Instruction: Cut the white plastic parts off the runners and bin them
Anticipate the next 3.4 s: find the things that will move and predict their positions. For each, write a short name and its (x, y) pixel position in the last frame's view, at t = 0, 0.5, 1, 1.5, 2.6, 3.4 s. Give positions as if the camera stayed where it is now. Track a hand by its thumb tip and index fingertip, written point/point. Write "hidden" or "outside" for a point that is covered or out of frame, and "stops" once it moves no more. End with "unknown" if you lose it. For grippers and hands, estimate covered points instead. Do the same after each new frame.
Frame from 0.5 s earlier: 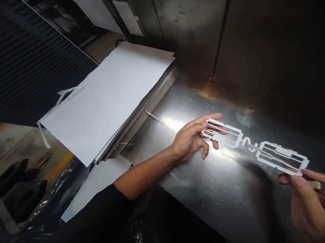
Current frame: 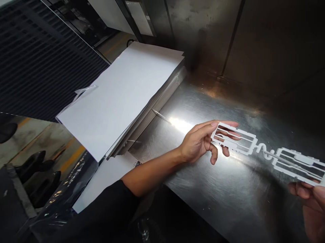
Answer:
white plastic moulding with wavy runner: (265, 152) (267, 156) (259, 155) (258, 150) (254, 150) (253, 156)
left hand: (221, 121)/(238, 126) (221, 118)/(232, 128) (218, 108)/(228, 126) (216, 104)/(226, 128) (220, 109)/(223, 127) (239, 130)/(227, 133)

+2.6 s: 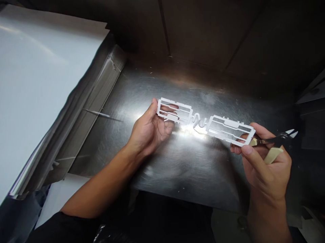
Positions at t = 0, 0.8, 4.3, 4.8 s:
white plastic moulding with wavy runner: (202, 122) (201, 128) (193, 121) (176, 172)
cream-handled side cutters: (275, 144) (272, 143) hidden (235, 146)
left hand: (161, 88)/(174, 108) (180, 106)/(175, 113) (161, 99)/(169, 112) (199, 145)/(188, 152)
right hand: (240, 144)/(254, 125) (243, 135)/(243, 137) unknown

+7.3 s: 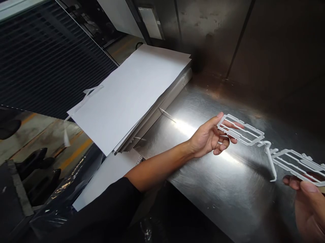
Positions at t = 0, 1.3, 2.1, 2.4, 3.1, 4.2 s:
white plastic moulding with wavy runner: (268, 146) (274, 158) (285, 159) (286, 165) (284, 167) (276, 167)
cream-handled side cutters: hidden hidden (271, 176) (269, 175) (268, 175) (245, 173)
left hand: (225, 111)/(245, 128) (229, 130)/(243, 144) (248, 146)/(244, 139) (249, 150)/(245, 143) (252, 160)/(247, 148) (249, 154)/(245, 142)

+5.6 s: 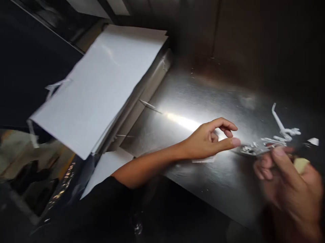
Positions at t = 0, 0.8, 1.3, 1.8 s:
white plastic moulding with wavy runner: (269, 140) (246, 131) (246, 137) (246, 138)
cream-handled side cutters: (301, 154) (257, 150) (254, 151) (254, 152)
left hand: (246, 149)/(236, 133) (240, 132)/(231, 125) (242, 141)/(237, 134) (245, 141)/(237, 135)
right hand: (270, 148)/(270, 155) (258, 156)/(268, 132) (256, 156)/(266, 132) (256, 155)/(266, 131)

